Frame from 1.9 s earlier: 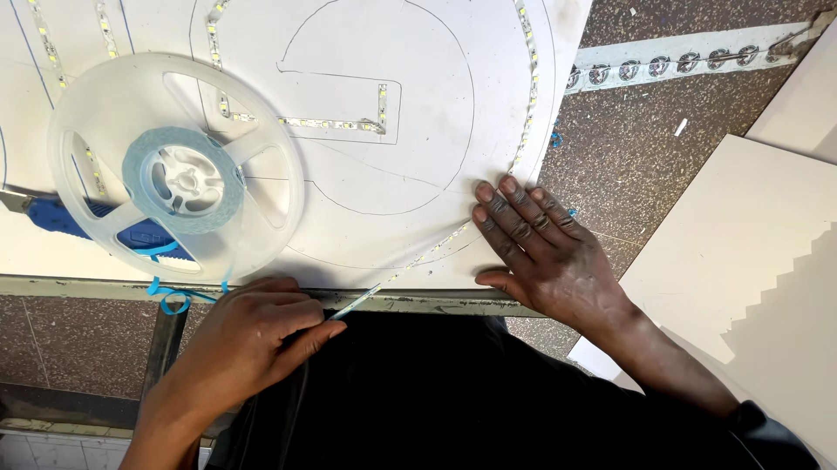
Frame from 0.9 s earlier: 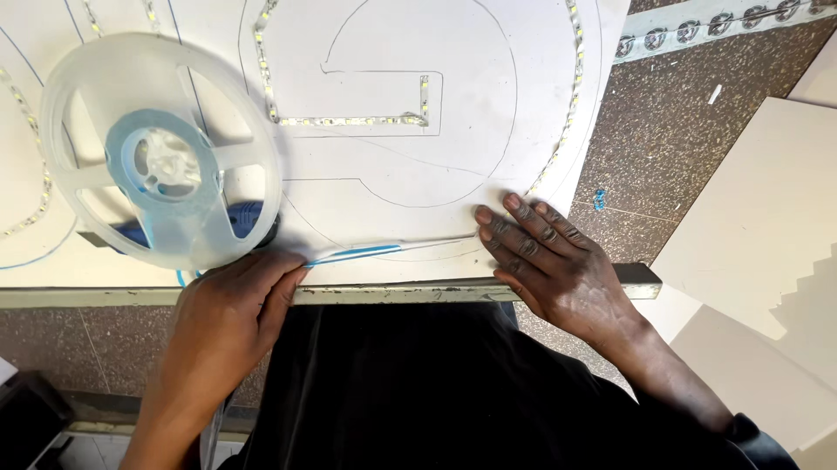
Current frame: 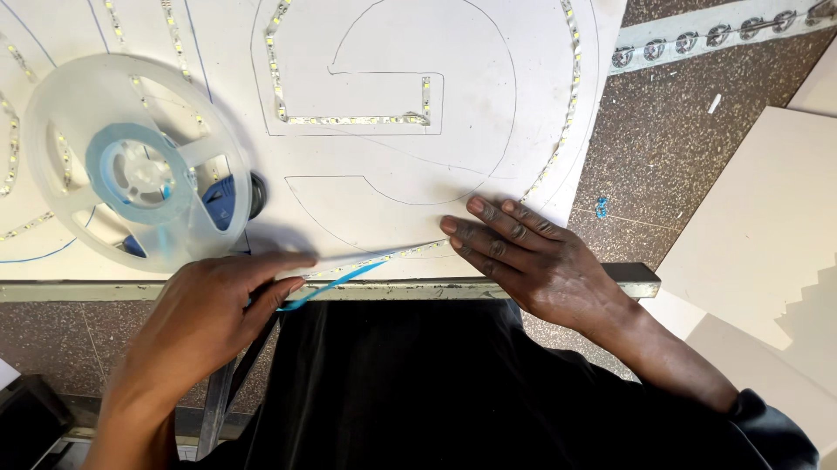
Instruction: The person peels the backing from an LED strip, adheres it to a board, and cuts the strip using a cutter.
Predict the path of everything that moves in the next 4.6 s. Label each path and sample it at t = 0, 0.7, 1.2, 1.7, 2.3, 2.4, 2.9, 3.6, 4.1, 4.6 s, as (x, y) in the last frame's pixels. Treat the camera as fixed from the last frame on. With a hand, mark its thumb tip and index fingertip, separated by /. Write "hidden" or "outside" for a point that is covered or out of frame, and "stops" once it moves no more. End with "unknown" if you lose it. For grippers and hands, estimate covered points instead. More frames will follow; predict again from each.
LED strip: (399, 253) (359, 257) (341, 262) (332, 253) (378, 253) (380, 253) (376, 246) (371, 242) (370, 238) (346, 230)
blue backing tape: (327, 286) (332, 258) (178, 285) (152, 271) (121, 254) stops
left hand: (296, 287)/(301, 278) (273, 282)/(271, 278) (118, 258)/(144, 280) unknown
right hand: (492, 257)/(451, 235) (448, 267)/(410, 249) (423, 265)/(385, 250) (388, 267)/(366, 252) (418, 262)/(404, 252) (420, 262)/(402, 251) (423, 268)/(405, 250) (411, 271)/(396, 254) (405, 277)/(390, 252) (387, 269)/(364, 242)

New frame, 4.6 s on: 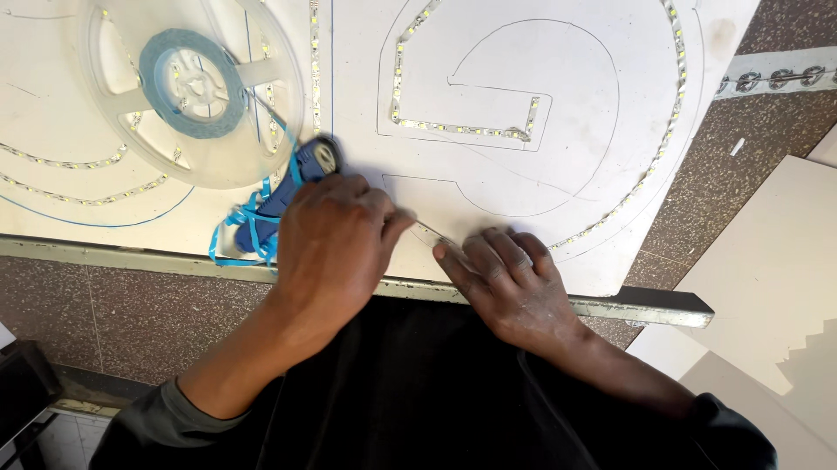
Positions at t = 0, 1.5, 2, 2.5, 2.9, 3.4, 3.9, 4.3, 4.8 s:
white plastic reel: (194, 84) (194, 84) (222, 42) outside outside outside (374, 1) stops
LED strip: (428, 232) (365, 181) (324, 238) (324, 238) (324, 238) (348, 219) (318, 225) (330, 252) (327, 223)
blue backing tape: (249, 228) (249, 228) (233, 222) (218, 123) (723, 71) (621, 190) stops
left hand: (406, 221)/(390, 218) (373, 132)/(356, 126) (237, 219)/(208, 205) (187, 142)/(179, 140) (768, 239)/outside (397, 238)/(392, 216) (401, 239)/(390, 210) (401, 244)/(400, 221) (404, 252)/(414, 225)
right hand: (462, 274)/(443, 246) (392, 184)/(397, 184) unknown

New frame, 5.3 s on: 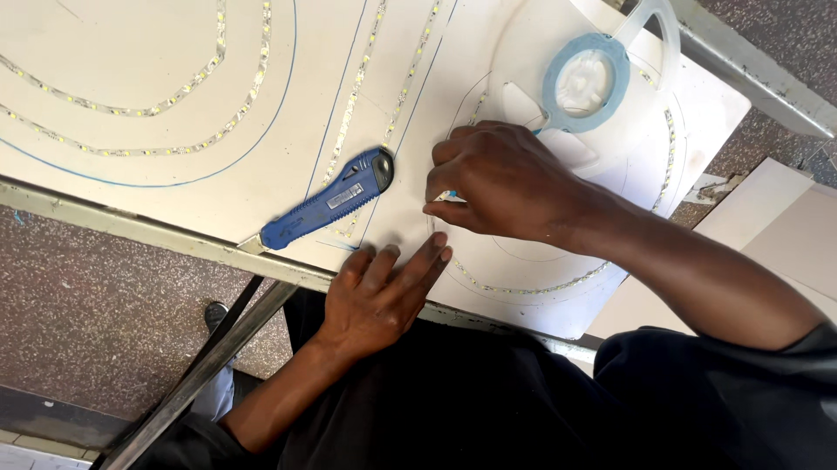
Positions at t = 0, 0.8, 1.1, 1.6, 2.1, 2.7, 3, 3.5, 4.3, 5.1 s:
LED strip: (433, 225) (440, 216) (435, 219) (439, 221) (461, 216) (475, 220) (472, 217) (496, 220) (511, 180) (507, 176)
left hand: (429, 278)/(449, 256) (422, 269)/(443, 241) (423, 267)/(444, 239) (416, 265)/(440, 235) (410, 257)/(446, 223) (412, 252)/(448, 220) (414, 252)/(448, 222) (419, 245)/(457, 217) (447, 240)/(457, 220) (454, 249)/(470, 224)
right hand: (440, 204)/(429, 201) (445, 208)/(471, 215) (443, 208)/(475, 222) (446, 213)/(475, 229) (470, 219)/(495, 231) (484, 238)/(510, 244) (490, 246)/(516, 243) (515, 236)/(506, 223) (614, 304)/(589, 300) (518, 248)/(517, 244)

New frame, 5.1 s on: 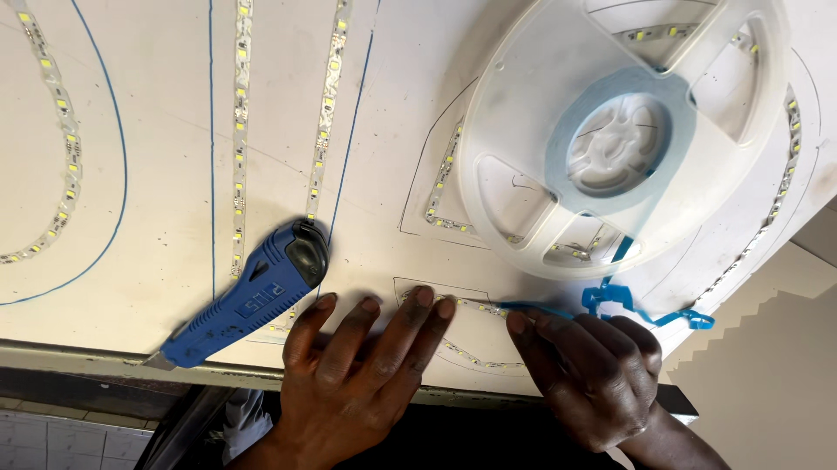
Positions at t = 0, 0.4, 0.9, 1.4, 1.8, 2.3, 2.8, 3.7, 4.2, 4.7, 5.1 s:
white plastic reel: (620, 141) (620, 141) (620, 141) (620, 141) (620, 141) (620, 141) (620, 141) (622, 225) (709, 199) outside (779, 416)
LED strip: (479, 307) (487, 309) (486, 308) (481, 310) (480, 312) (493, 321) (506, 333) (495, 339) (511, 331) (552, 321) (543, 337)
blue backing tape: (615, 299) (615, 299) (615, 299) (615, 299) (615, 299) (594, 321) (611, 336) (740, 416) stops
left hand: (426, 344)/(448, 301) (442, 334)/(462, 299) (433, 328)/(469, 297) (434, 333)/(471, 298) (441, 338)/(474, 302) (442, 343)/(471, 301) (411, 343)/(466, 305) (410, 346)/(477, 312) (411, 346)/(476, 321) (411, 343)/(479, 318) (402, 344)/(472, 319)
right hand: (523, 322)/(519, 322) (524, 327)/(519, 324) (505, 316)/(511, 329) (483, 315)/(492, 326) (479, 313)/(492, 322) (487, 351)/(517, 356) (674, 395)/(677, 392) (502, 299)/(582, 243) (567, 285)/(634, 240) outside outside

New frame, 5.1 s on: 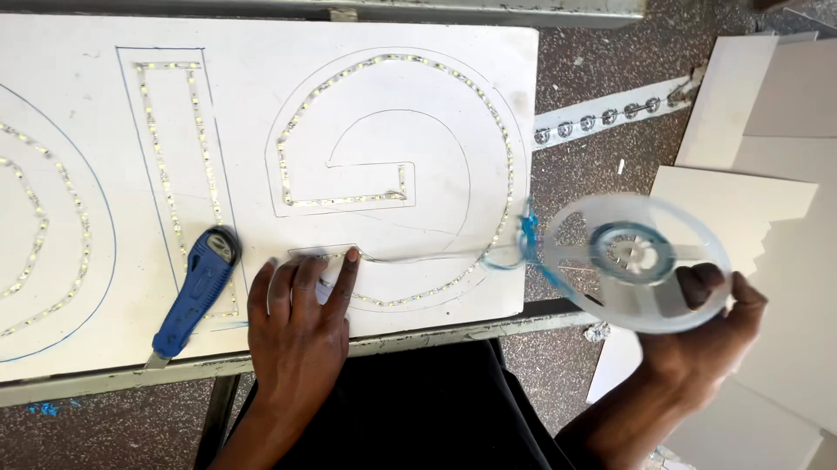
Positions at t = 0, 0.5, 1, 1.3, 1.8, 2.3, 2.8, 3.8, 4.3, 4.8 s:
white plastic reel: (632, 257) (677, 284) (618, 214) (551, 230) (529, 218) hidden hidden hidden hidden hidden
LED strip: (418, 256) (427, 258) (434, 251) (433, 254) (421, 253) (401, 251) (407, 254) (395, 256) stops
left hand: (321, 295)/(352, 251) (331, 302)/(359, 253) (338, 310)/(366, 255) (334, 311)/(364, 256) (332, 310)/(358, 251) (328, 285)/(350, 245) (324, 282)/(356, 241) (332, 282)/(361, 240) (327, 283)/(363, 239) (338, 288)/(361, 244)
right hand: (739, 276)/(721, 286) (742, 257)/(738, 233) (667, 233)/(662, 219) (574, 230)/(572, 220) (580, 209)/(576, 194) (445, 260)/(454, 260) (455, 268)/(453, 286) (424, 278)/(430, 279) (415, 281)/(426, 291) (426, 276)/(438, 285)

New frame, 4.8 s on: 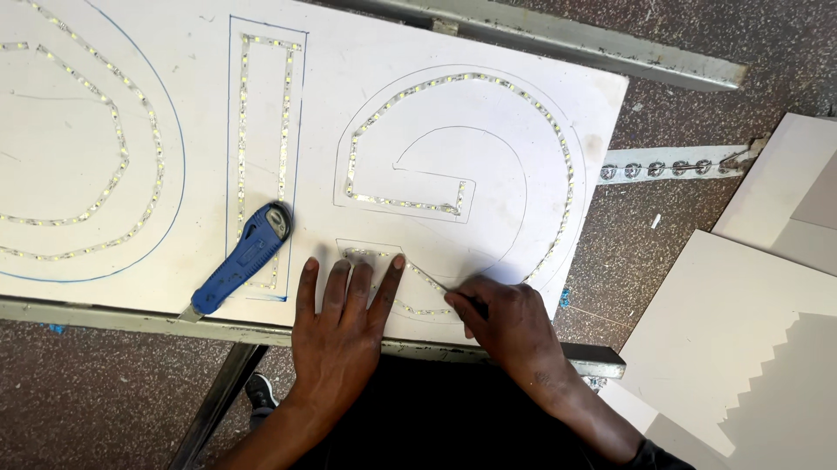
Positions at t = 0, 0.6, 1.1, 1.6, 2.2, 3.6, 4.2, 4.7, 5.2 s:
LED strip: (428, 278) (412, 277) (398, 286) (403, 292) (416, 281) (434, 287) (465, 294) (472, 291) (476, 284)
left hand: (365, 293)/(398, 256) (353, 280)/(391, 251) (357, 283)/(395, 256) (396, 260)/(403, 258) (383, 266)/(390, 257) (381, 302)/(403, 263) (397, 318)/(429, 283) (401, 319)/(436, 292) (402, 321)/(435, 291)
right hand: (449, 299)/(459, 309) (437, 310)/(430, 306) (416, 319)/(399, 313) (423, 318)/(407, 316) (439, 299)/(430, 295) (459, 304)/(478, 309) (502, 299)/(514, 299) (512, 290)/(530, 291) (507, 274)/(532, 283)

